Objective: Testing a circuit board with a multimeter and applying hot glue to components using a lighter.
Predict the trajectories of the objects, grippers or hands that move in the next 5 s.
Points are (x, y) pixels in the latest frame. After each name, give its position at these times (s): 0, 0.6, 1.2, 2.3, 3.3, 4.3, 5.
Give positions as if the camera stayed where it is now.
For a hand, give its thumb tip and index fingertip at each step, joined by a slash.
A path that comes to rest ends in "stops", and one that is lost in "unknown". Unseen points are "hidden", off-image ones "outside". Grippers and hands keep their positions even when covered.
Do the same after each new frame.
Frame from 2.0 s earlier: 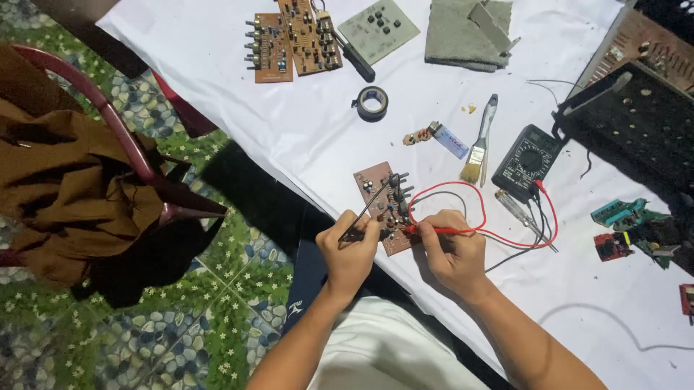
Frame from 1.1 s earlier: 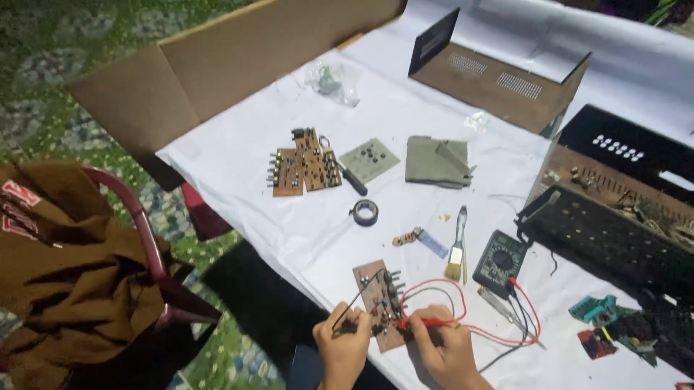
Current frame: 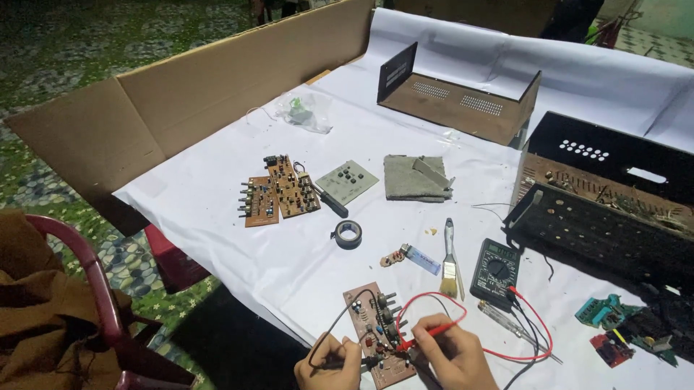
reddish-brown circuit board with three knobs: (378, 334) (378, 334) (373, 320) (380, 330) (382, 331) (382, 331) (379, 365)
red multimeter probe: (427, 335) (438, 332) (424, 331) (439, 322) (482, 313) (432, 312) (423, 315)
black multimeter probe: (347, 364) (346, 369) (328, 353) (322, 368) (327, 366) (335, 345) (346, 341)
left hand: (344, 347)/(343, 370) (343, 352)/(343, 374) (329, 332)/(326, 358) (324, 347)/(321, 372) (327, 344)/(325, 368) (338, 319)/(337, 349) (357, 313)/(351, 345)
right hand: (422, 337)/(414, 336) (433, 327)/(428, 333) (424, 357)/(403, 333) (420, 338)/(418, 310) (468, 290)/(466, 296) (424, 326)/(413, 309) (416, 323)/(401, 312)

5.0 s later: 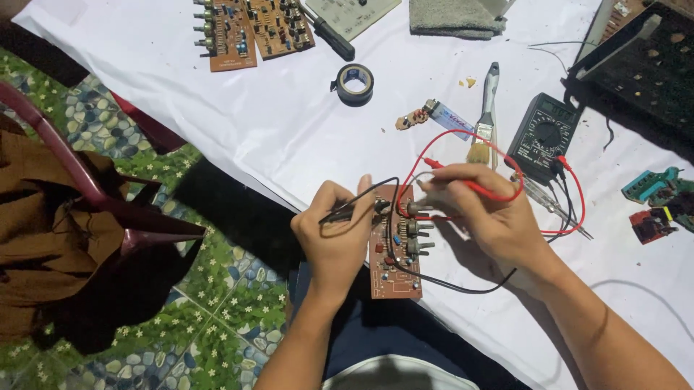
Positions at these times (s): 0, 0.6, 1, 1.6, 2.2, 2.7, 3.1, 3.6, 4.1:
red multimeter probe: (460, 179) (451, 183) (433, 172) (431, 174) (431, 175) (524, 139) (551, 150) (578, 161) (536, 225)
black multimeter probe: (354, 211) (363, 206) (362, 207) (359, 207) (368, 181) (365, 177) (370, 180) stops
left hand: (369, 177)/(360, 216) (375, 177)/(365, 211) (373, 179)/(366, 212) (364, 182)/(360, 215) (373, 164)/(366, 183) (374, 163)/(362, 180) (379, 165)/(368, 182) stops
right hand: (448, 188)/(428, 173) (446, 180)/(436, 180) (423, 173)/(417, 182) (425, 171)/(416, 181) (426, 169)/(416, 180) (530, 131)/(516, 137) unknown

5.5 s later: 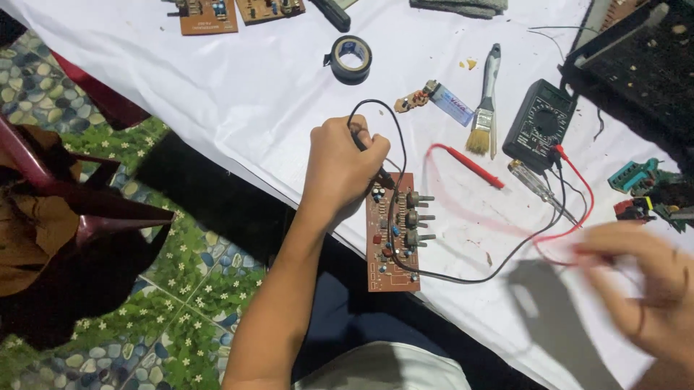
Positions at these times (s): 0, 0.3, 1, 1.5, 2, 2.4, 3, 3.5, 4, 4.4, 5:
red multimeter probe: (475, 168) (598, 251) (544, 253) (544, 241) (592, 242) (464, 178) (435, 163) (437, 164) (449, 158) (465, 158) (498, 138)
right hand: (582, 265)/(585, 248) (685, 253)/(670, 277) (592, 274)/(589, 281) (545, 268)/(535, 248) (597, 247)/(615, 233) (476, 174)/(465, 169) (439, 147)/(431, 157) (446, 148)/(430, 160) (452, 150)/(438, 147) (502, 131)/(442, 126) (510, 124)/(466, 125)

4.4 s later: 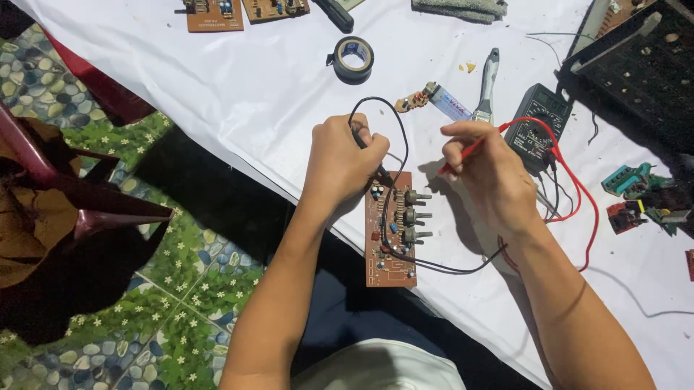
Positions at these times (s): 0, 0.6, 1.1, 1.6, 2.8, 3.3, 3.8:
red multimeter probe: (463, 156) (494, 137) (491, 142) (485, 142) (437, 154) (431, 156) (430, 156)
right hand: (498, 131)/(441, 127) (506, 124)/(464, 125) (487, 134)/(463, 132) (496, 132)/(463, 135) (444, 141)/(422, 156) (429, 145)/(414, 165) (433, 144)/(415, 164)

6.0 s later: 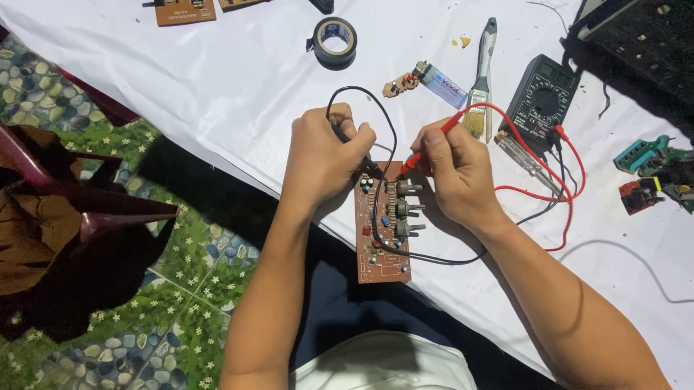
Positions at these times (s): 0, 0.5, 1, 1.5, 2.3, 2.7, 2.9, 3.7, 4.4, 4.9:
red multimeter probe: (427, 145) (418, 158) (417, 158) (416, 160) (418, 161) (421, 159) (420, 159) (422, 162) (417, 171) (420, 175)
black multimeter probe: (355, 148) (334, 176) (339, 186) (340, 182) (342, 186) (341, 189) (337, 191) (334, 192) (346, 196) (350, 200)
left hand: (361, 131)/(352, 148) (344, 152)/(335, 178) (339, 154)/(341, 187) (341, 150)/(342, 186) (344, 156)/(343, 191) (344, 157)/(344, 194) (339, 159)/(339, 198) (338, 159)/(338, 200) (346, 166)/(346, 206) (346, 170)/(348, 210)
right hand: (431, 132)/(412, 151) (410, 152)/(397, 169) (409, 150)/(396, 167) (409, 153)/(396, 168) (412, 155)/(398, 168) (416, 151)/(402, 163) (415, 152)/(402, 164) (418, 152)/(404, 166) (404, 170)/(396, 174) (412, 171)/(401, 182)

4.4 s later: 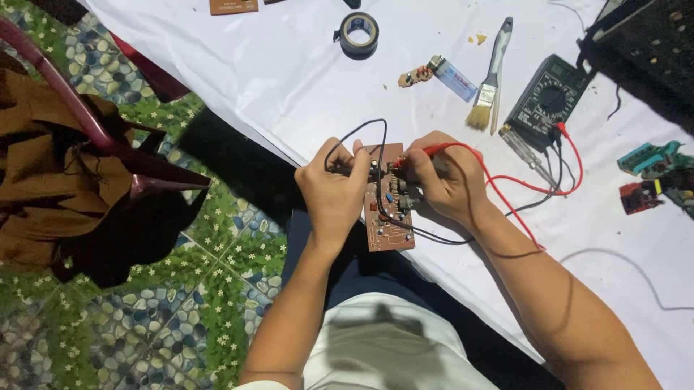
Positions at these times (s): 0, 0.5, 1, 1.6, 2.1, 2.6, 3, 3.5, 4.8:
red multimeter probe: (420, 154) (422, 158) (426, 162) (429, 164) (422, 168) (422, 170) (422, 173) (422, 173) (419, 186)
black multimeter probe: (354, 170) (357, 174) (360, 177) (356, 179) (357, 189) (354, 185) (354, 184) (355, 185) (356, 191)
left hand: (356, 145)/(353, 179) (356, 148)/(354, 182) (359, 151)/(359, 182) (355, 154)/(353, 186) (360, 162)/(357, 196) (357, 159)/(356, 189) (357, 159)/(357, 189) (358, 159)/(356, 190) (359, 164)/(357, 196)
right hand: (407, 152)/(401, 156) (415, 154)/(405, 164) (418, 158)/(410, 167) (418, 157)/(411, 166) (409, 161)/(404, 172) (409, 164)/(404, 174) (408, 165)/(405, 176) (409, 164)/(406, 177) (404, 179)/(405, 191)

